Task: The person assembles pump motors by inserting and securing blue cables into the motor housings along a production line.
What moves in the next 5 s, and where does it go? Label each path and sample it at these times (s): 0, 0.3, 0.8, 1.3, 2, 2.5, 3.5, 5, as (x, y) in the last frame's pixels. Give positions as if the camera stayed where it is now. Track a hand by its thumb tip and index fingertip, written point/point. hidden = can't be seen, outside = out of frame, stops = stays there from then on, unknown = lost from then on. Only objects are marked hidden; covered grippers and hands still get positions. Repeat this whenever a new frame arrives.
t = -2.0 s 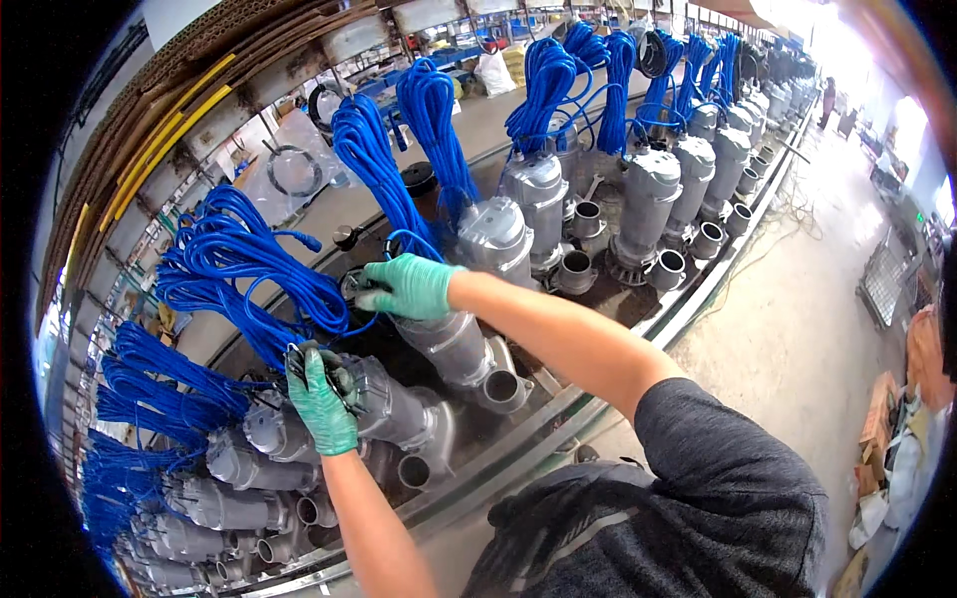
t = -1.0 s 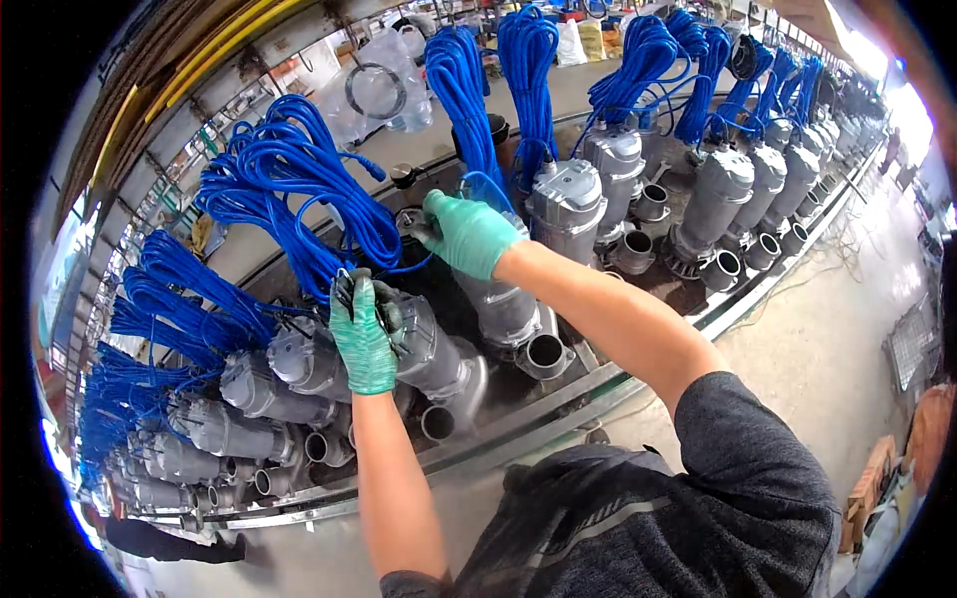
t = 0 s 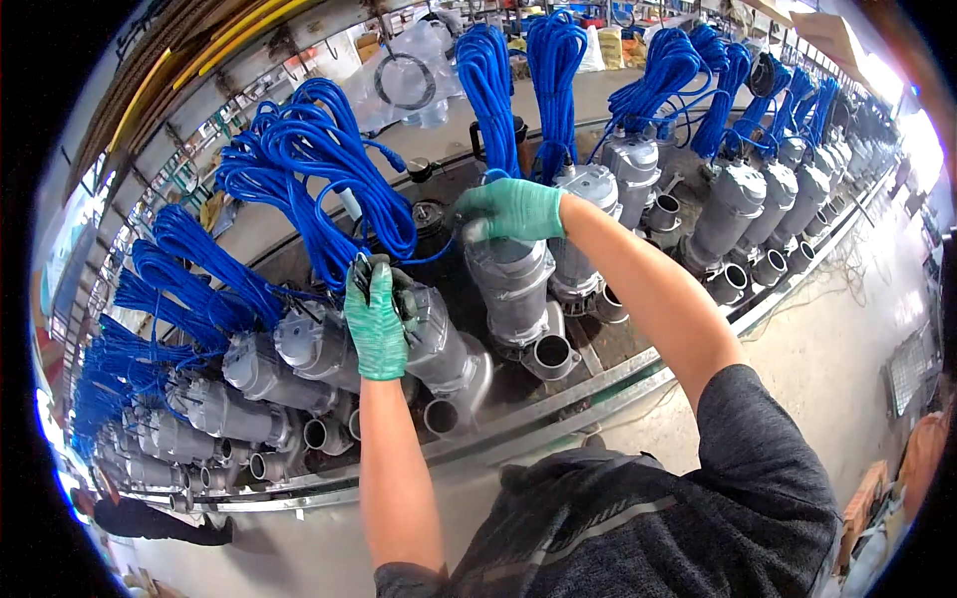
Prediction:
bunch of dark metal rods: (363, 275) (363, 275) (362, 276) (364, 278) (361, 279) (362, 278) (453, 331) (514, 233)
right hand: (464, 237)/(460, 219) (442, 223)/(449, 200) (458, 233)/(458, 214) (451, 229)/(483, 237) (460, 225)/(454, 212) (463, 239)/(455, 235) (507, 351)/(511, 308) (559, 166)/(552, 158)

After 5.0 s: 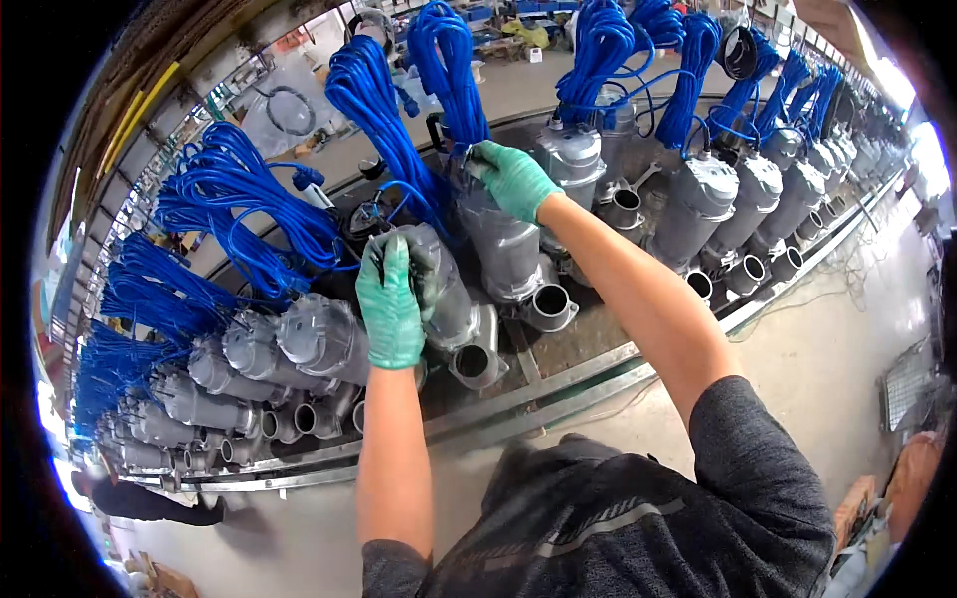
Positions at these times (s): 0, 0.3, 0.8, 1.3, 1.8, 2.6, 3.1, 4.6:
bunch of dark metal rods: (383, 259) (382, 224) stops
dark metal rod: (467, 160) (460, 173) (463, 181) (467, 183) (460, 181) (439, 172) (440, 183) hidden
left hand: (400, 241)/(413, 249) (401, 209)/(413, 215) (397, 206)/(411, 208) (399, 207)/(414, 208) (396, 206)/(407, 208) (388, 210)/(396, 207) (390, 204)/(399, 205) (385, 206)/(388, 206)
right hand: (470, 170)/(466, 160) (468, 184)/(459, 177) (466, 194)/(466, 177) (475, 201)/(471, 189) (455, 205)/(473, 184) (433, 180)/(446, 163) (437, 199)/(433, 175) (444, 195)/(434, 184)

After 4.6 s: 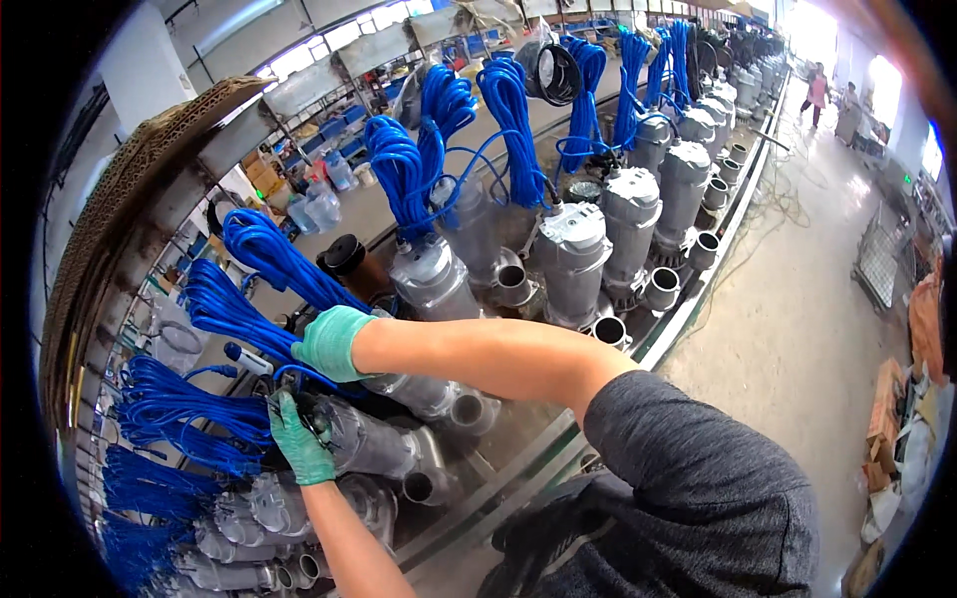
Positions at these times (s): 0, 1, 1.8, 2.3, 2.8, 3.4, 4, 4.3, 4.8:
dark metal rod: hidden (312, 351) (327, 350) (323, 351) (320, 351) (318, 348) (327, 335) (325, 346) (325, 347)
right hand: (326, 364)/(317, 354) (316, 368)/(316, 346) (333, 362)/(323, 346) (319, 340)/(322, 325) (331, 352)/(323, 341) (320, 361)/(318, 339) (330, 351)/(337, 328) (324, 352)/(353, 340) (329, 352)/(326, 339)

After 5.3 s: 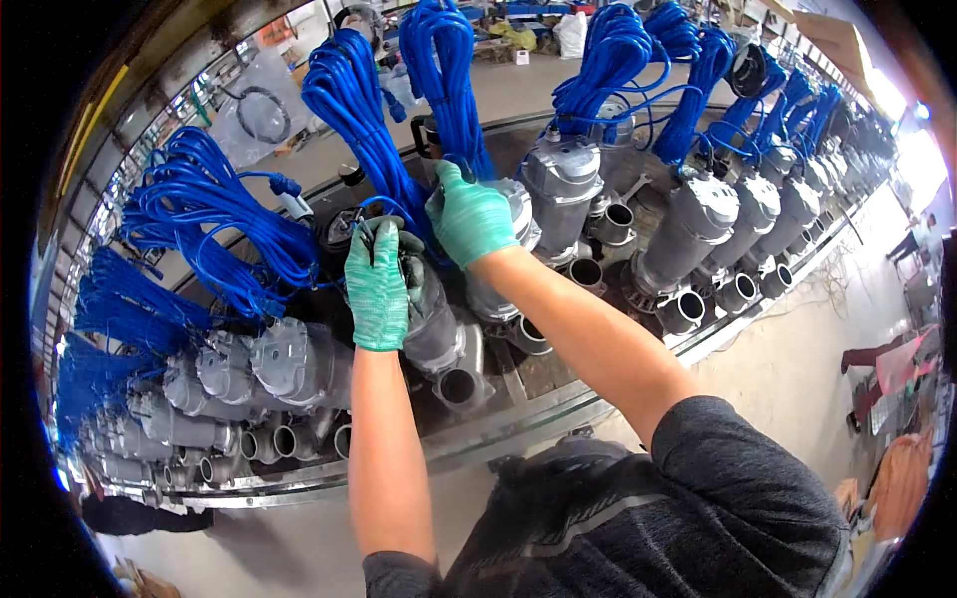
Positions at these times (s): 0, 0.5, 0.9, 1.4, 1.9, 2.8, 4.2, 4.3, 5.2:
bunch of dark metal rods: (369, 239) (380, 251) (451, 302) (504, 319) (356, 239) stops
dark metal rod: hidden hidden hidden hidden (644, 192) (544, 120) (540, 129) (539, 130) (530, 119)
left hand: (388, 225)/(399, 225) (349, 216)/(392, 219) (425, 272)/(434, 267) (470, 288)/(471, 279) (376, 222)/(379, 223) (384, 217)/(388, 215) stops
right hand: (435, 198)/(444, 173) (449, 219)/(461, 178) (488, 356)/(497, 314) (533, 341)/(534, 317) (641, 194)/(632, 184) (536, 122)/(544, 109) (531, 144)/(527, 130) (531, 144)/(525, 129) (527, 135)/(525, 112)

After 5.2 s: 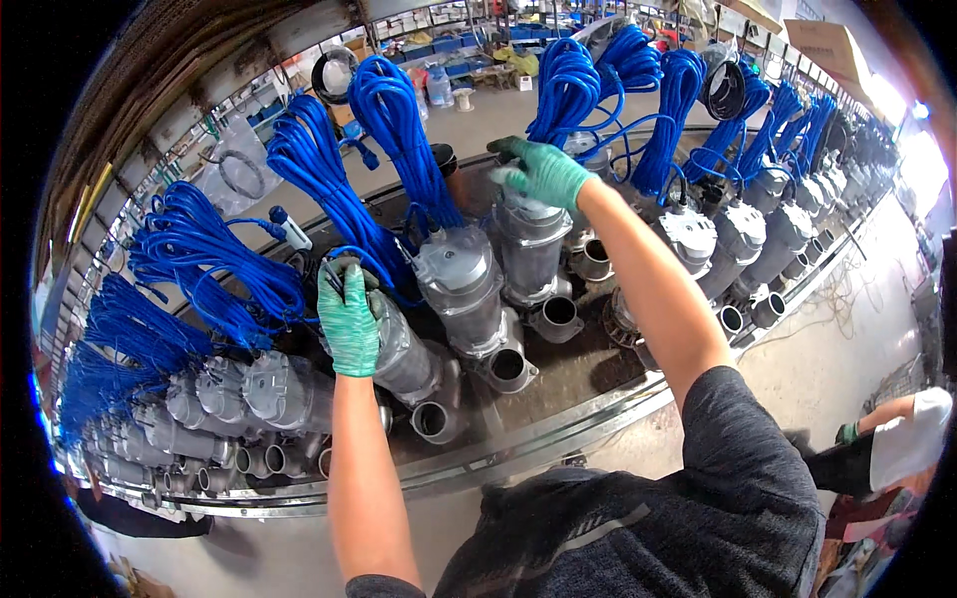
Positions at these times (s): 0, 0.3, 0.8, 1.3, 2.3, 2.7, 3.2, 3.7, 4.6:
right hand: (494, 179)/(496, 154) (498, 176)/(495, 159) (498, 160)/(500, 148) (501, 174)/(498, 158) (513, 169)/(502, 157) (499, 170)/(500, 164) (494, 165)/(503, 151) (511, 174)/(503, 155) (503, 176)/(499, 167)

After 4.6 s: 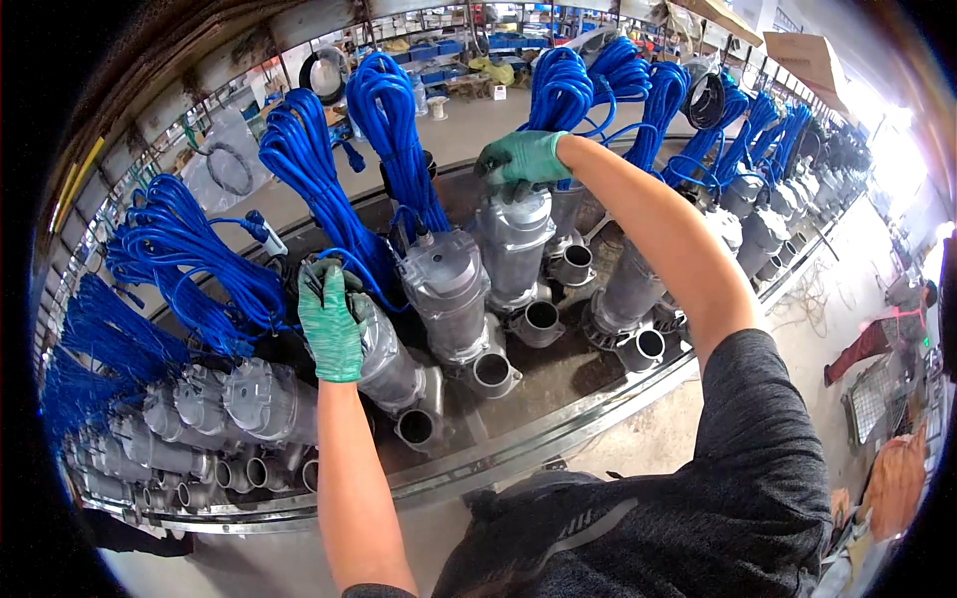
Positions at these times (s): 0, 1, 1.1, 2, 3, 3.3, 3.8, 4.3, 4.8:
bunch of dark metal rods: (314, 281) (312, 283) (319, 277) (318, 282) (322, 272) (365, 310) (519, 318) (559, 313) (572, 321)
dark metal rod: (484, 170) (486, 180) (496, 179) (493, 184) (503, 174) (484, 185) (484, 185) hidden hidden
left hand: (334, 267)/(340, 267) (338, 264)/(343, 262) (340, 262)/(345, 260) (337, 267)/(341, 263) (330, 262)/(349, 258) (343, 280)/(366, 273) (463, 289)/(487, 276) (519, 295)/(535, 285) (540, 315)/(565, 298)
right hand: (489, 181)/(484, 174) (508, 187)/(495, 168) (513, 189)/(497, 169) (490, 175)/(494, 168) (494, 169)/(516, 174) (445, 291)/(445, 264) (550, 341)/(547, 321) (587, 333)/(583, 307) (593, 329)/(591, 317)

